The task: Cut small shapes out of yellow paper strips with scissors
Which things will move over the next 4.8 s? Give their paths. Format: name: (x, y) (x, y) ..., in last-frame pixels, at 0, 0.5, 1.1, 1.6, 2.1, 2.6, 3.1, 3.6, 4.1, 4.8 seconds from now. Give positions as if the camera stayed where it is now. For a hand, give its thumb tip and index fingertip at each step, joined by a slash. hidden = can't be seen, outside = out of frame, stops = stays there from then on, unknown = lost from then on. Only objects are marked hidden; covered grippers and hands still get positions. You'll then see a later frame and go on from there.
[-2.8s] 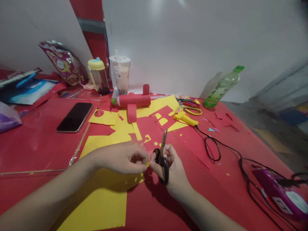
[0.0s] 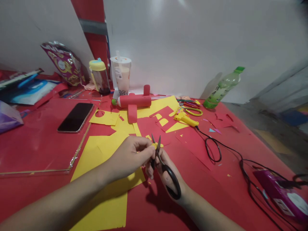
black-handled scissors: (159, 158) (159, 158) (159, 158) (158, 158) (157, 160) (154, 161) (151, 163) (158, 155) (162, 156) (164, 154)
small yellow paper circle: (155, 146) (155, 146) (154, 145) (153, 146) (150, 147) (146, 148) (143, 148) (144, 150) (149, 162) (152, 157)
left hand: (153, 150)/(153, 163) (153, 150)/(152, 162) (153, 150)/(150, 161) (152, 148)/(149, 159) (149, 150)/(141, 160) (142, 151)/(136, 160) (138, 151)/(129, 157) (141, 152)/(133, 160) (148, 163)/(140, 174) (150, 159)/(148, 166)
right hand: (164, 175)/(155, 164) (166, 171)/(155, 164) (168, 173)/(158, 166) (167, 176)/(158, 168) (166, 177)/(160, 169) (160, 178)/(158, 169) (155, 179)/(156, 170) (161, 165)/(160, 161) (150, 163)/(162, 157) (151, 159)/(165, 154)

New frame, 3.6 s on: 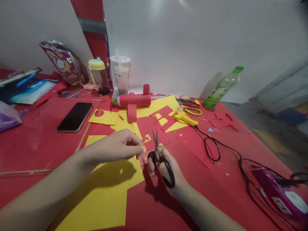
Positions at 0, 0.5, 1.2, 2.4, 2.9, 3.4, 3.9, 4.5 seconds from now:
black-handled scissors: (158, 154) (162, 155) (164, 153) (169, 149) (152, 152) (145, 165) stops
small yellow paper circle: (144, 149) (148, 161) (152, 156) (138, 147) (141, 144) (144, 149) (147, 154) (147, 156)
left hand: (140, 152)/(133, 159) (148, 162)/(140, 173) (150, 158)/(147, 165) (138, 146)/(135, 150) (140, 144)/(138, 148) (145, 151)/(142, 158) (150, 156)/(147, 167) (149, 156)/(147, 164)
right hand: (161, 165)/(160, 161) (149, 162)/(162, 156) (150, 158)/(165, 154) (159, 154)/(169, 149) (156, 154)/(156, 149) (148, 160)/(145, 158) (151, 158)/(147, 157) (150, 157)/(146, 159)

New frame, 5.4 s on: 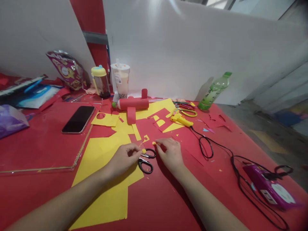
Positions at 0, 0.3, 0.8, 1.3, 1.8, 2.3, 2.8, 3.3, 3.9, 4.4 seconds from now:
black-handled scissors: (145, 159) (144, 160) (139, 158) (148, 149) (160, 148) stops
short yellow paper strip: hidden hidden hidden (133, 153) (133, 153) (133, 153) (131, 149) (135, 142) (134, 141) (130, 138)
left hand: (143, 151)/(142, 158) (140, 150)/(138, 156) (121, 134)/(120, 139) (129, 144)/(129, 148) (130, 153)/(134, 156) (128, 145)/(128, 149) (128, 143)/(128, 148) (130, 143)/(130, 148) (131, 143)/(127, 150) (128, 138)/(126, 145)
right hand: (157, 144)/(155, 144) (148, 155)/(146, 153) (147, 160)/(143, 160) (155, 153)/(154, 154) (137, 157)/(139, 153) (136, 155)/(137, 151) (137, 153)/(135, 153) (139, 141)/(138, 142) (138, 143)/(136, 143) (137, 149)/(135, 148)

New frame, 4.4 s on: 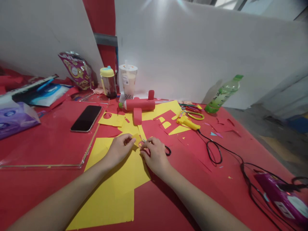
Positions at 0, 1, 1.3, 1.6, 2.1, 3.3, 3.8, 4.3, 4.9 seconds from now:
black-handled scissors: (166, 150) (166, 150) (166, 150) (166, 150) hidden (166, 144) (170, 144) (172, 148) (177, 146)
short yellow paper strip: (137, 139) (141, 143) (142, 143) (142, 143) (141, 143) (151, 127) (156, 132) (160, 150) (166, 145)
left hand: (135, 139)/(132, 146) (140, 144)/(136, 151) (141, 147)/(137, 152) (143, 147)/(138, 152) (141, 145)/(137, 149) (151, 129)/(145, 135) (156, 135)/(149, 139) (156, 153)/(150, 154) (162, 148)/(158, 156)
right hand: (143, 150)/(141, 149) (144, 145)/(144, 147) (144, 145)/(144, 147) (145, 145)/(144, 147) (147, 143)/(146, 144) (163, 147)/(170, 149) (167, 149)/(169, 149) (159, 155)/(170, 145) (166, 149)/(176, 143)

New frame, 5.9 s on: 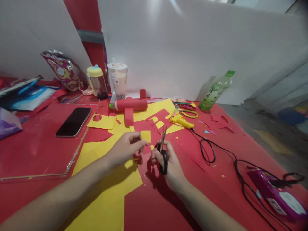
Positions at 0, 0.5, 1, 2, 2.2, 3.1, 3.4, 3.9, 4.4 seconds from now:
black-handled scissors: (162, 150) (152, 159) stops
left hand: (147, 142)/(141, 149) (146, 141)/(141, 148) (146, 142)/(141, 151) (149, 142)/(142, 154) (150, 141)/(143, 154) (150, 142)/(143, 155) (149, 142)/(142, 154) (148, 142)/(138, 153) (149, 143)/(143, 154)
right hand: (154, 150)/(158, 145) (146, 165)/(146, 154) (148, 163)/(148, 156) (155, 164)/(149, 160) (156, 164)/(150, 161) (157, 165)/(150, 161) (156, 166)/(149, 161) stops

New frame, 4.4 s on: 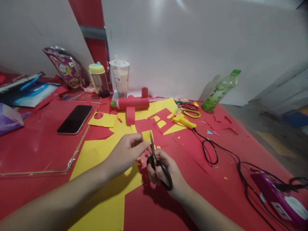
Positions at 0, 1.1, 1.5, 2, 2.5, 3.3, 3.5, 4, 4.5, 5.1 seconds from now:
black-handled scissors: (154, 158) (150, 162) (150, 162) (151, 162) (151, 161) (149, 163) (149, 164) (158, 157) (158, 156) (167, 149)
short yellow paper strip: (147, 137) (143, 139) (143, 139) (146, 142) (146, 142) (143, 144) (142, 144) (143, 163) (145, 162) (153, 150)
left hand: (151, 142)/(144, 154) (139, 146)/(127, 147) (140, 147)/(128, 149) (141, 150)/(135, 156) (141, 149)/(134, 153) (137, 151)/(128, 154) (137, 152)/(127, 153) (136, 166)/(132, 165) (139, 165)/(132, 165) (152, 153)/(150, 161)
right hand: (157, 168)/(149, 160) (152, 174)/(147, 164) (154, 172)/(144, 164) (156, 171)/(145, 163) (154, 171)/(145, 164) (152, 176)/(146, 166) (144, 178)/(147, 167) (145, 167)/(152, 154) (145, 164)/(153, 152) (154, 152)/(163, 145)

